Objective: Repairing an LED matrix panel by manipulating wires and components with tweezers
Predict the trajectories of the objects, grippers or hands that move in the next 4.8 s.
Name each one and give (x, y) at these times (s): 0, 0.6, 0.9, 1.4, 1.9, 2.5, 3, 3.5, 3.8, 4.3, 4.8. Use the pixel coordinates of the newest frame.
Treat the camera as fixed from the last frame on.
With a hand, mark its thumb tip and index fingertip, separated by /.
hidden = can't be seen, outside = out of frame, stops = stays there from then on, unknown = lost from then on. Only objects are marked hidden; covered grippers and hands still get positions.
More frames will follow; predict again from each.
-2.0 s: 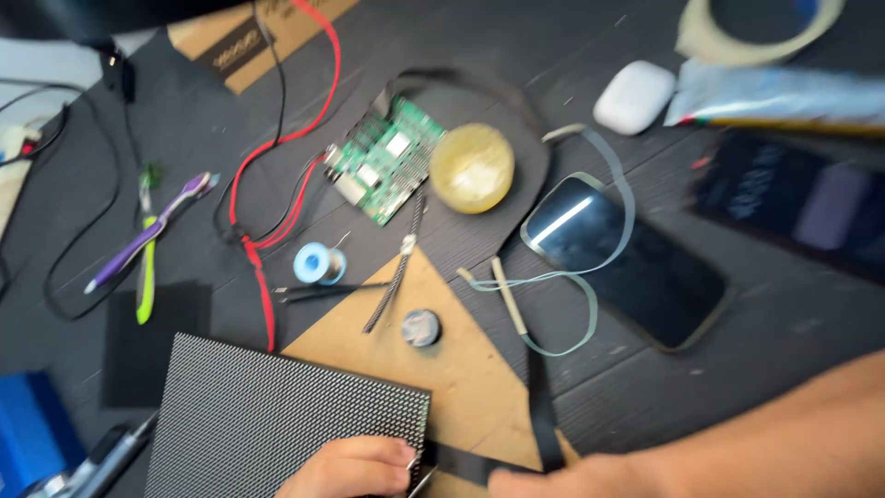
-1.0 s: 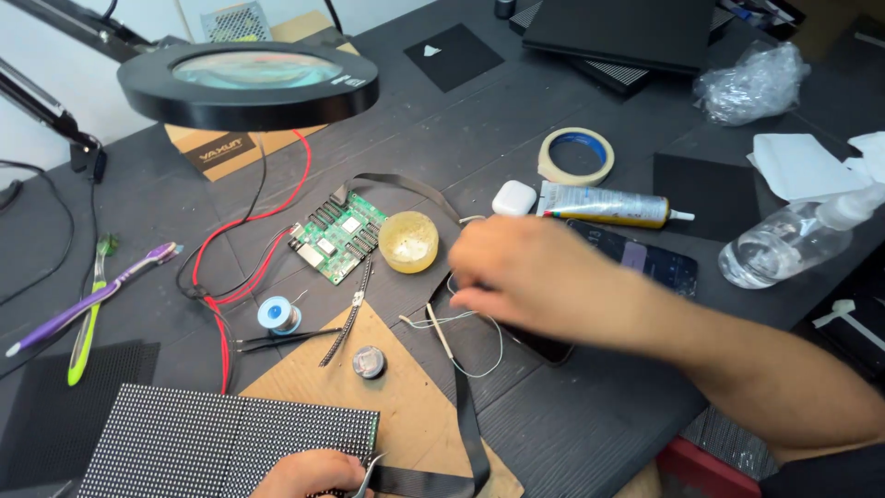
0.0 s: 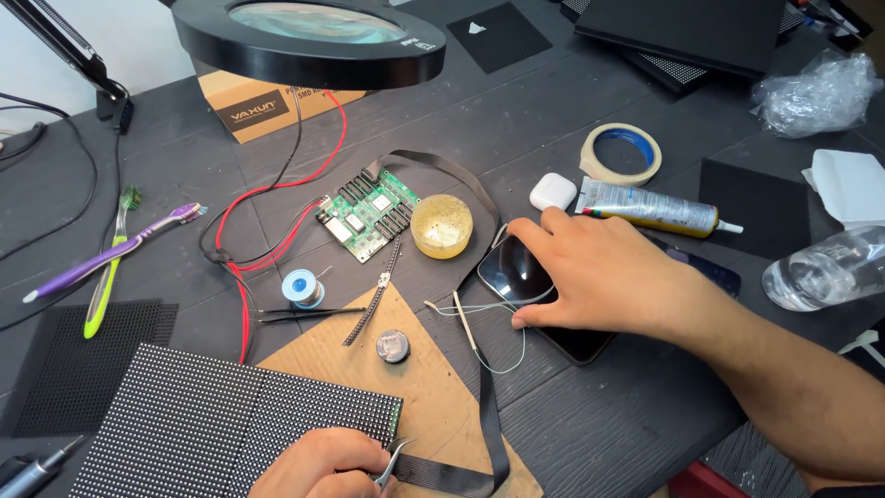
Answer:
silver curved tweezers: (387, 472) (388, 467) (388, 467) (386, 467) (385, 464) (385, 465) (322, 492) (308, 462) (326, 466) (365, 442) (366, 438)
left hand: (391, 468)/outside (389, 470)/(382, 489) (384, 473)/(381, 491) (383, 473)/(380, 490) (378, 471)/(379, 487) (379, 475)/(383, 486) (350, 461)/(345, 463) (342, 436)/(339, 428) (356, 441)/(356, 437) (380, 442)/(361, 456) (374, 448)/(370, 449)
right hand: (514, 325)/(516, 235) (514, 322)/(502, 222) (513, 319)/(498, 218) (514, 321)/(502, 223) (512, 320)/(501, 222) (510, 318)/(502, 227) (484, 299)/(482, 263) (436, 466)/(484, 442) (442, 492)/(429, 445) (450, 479)/(442, 449) (460, 453)/(445, 454)

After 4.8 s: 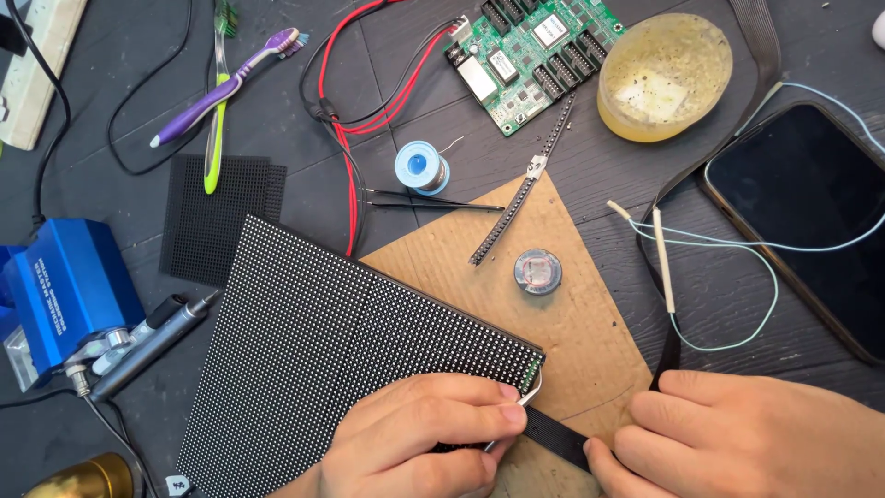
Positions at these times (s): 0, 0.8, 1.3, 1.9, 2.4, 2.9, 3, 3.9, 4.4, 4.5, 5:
silver curved tweezers: (494, 441) (500, 446) (548, 477) (428, 480) (422, 449) (411, 452) stops
left hand: (503, 461)/(497, 463) (507, 475)/(495, 472) outside/(544, 489) (483, 464)/(457, 472) (467, 434)/(452, 435) (460, 431)/(438, 440) (460, 434)/(436, 440) (460, 430)/(439, 451) (463, 428)/(441, 445) stops
right hand: (622, 458)/(597, 446) (591, 488)/(599, 434) (607, 441)/(562, 417) (591, 423)/(670, 409) (594, 388)/(688, 399) (616, 367)/(597, 332) (596, 361)/(589, 332) (628, 343)/(607, 339) (608, 361)/(615, 353) (606, 367)/(623, 362) (599, 366)/(622, 363)

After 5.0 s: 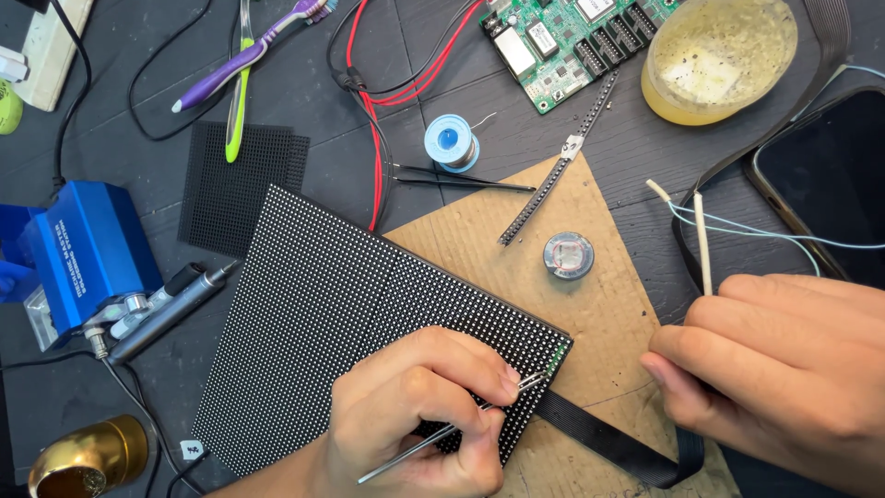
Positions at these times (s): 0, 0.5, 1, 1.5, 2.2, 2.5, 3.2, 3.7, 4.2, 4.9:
silver curved tweezers: (449, 430) (449, 428) (445, 433) (503, 470) (447, 431) (463, 452) (467, 474) (519, 433) (563, 423) (565, 426)
left hand: (500, 408)/(479, 422) (500, 406)/(479, 422) (496, 410)/(477, 432) (516, 497)/(489, 497) (499, 409)/(473, 434) (506, 455)/(487, 468) (507, 494)/outside (530, 437)/(495, 462) (558, 455)/(557, 434) (556, 461)/(561, 440)
right hand: (645, 353)/(668, 350) (627, 379)/(642, 364) (622, 389)/(633, 361) (623, 450)/(599, 418) (613, 414)/(614, 387) (606, 431)/(590, 377) (626, 457)/(601, 429) (625, 422)/(702, 422) (641, 419)/(627, 369) (643, 423)/(638, 377)

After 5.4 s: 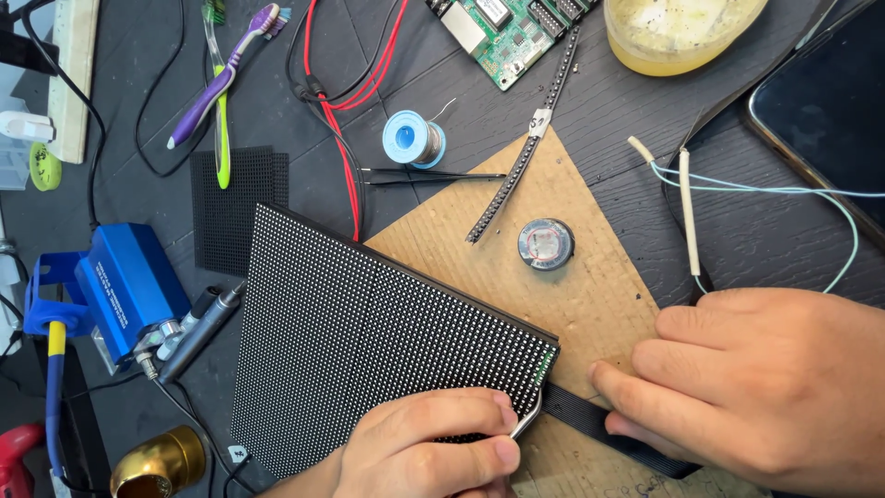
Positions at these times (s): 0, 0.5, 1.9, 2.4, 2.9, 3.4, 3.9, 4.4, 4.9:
silver curved tweezers: (512, 436) (510, 435) (512, 436) (511, 440) (565, 492) (557, 490) (463, 489) outside outside
round yellow flux jar: (684, 19) (684, 19) (684, 19) (684, 19) (684, 19) (684, 19) (684, 19) outside (610, 287)
left hand: (497, 472)/(503, 450) (490, 473)/(501, 446) (489, 478)/(501, 450) (497, 481)/(500, 456) outside/(558, 494) outside/(544, 495) outside outside outside
right hand: (608, 423)/(602, 373) (608, 424)/(602, 374) (611, 424)/(605, 374) (608, 426)/(607, 375) (629, 450)/(586, 428) (643, 434)/(603, 397) (630, 395)/(763, 380) (618, 125)/outside (530, 426)/(472, 287)

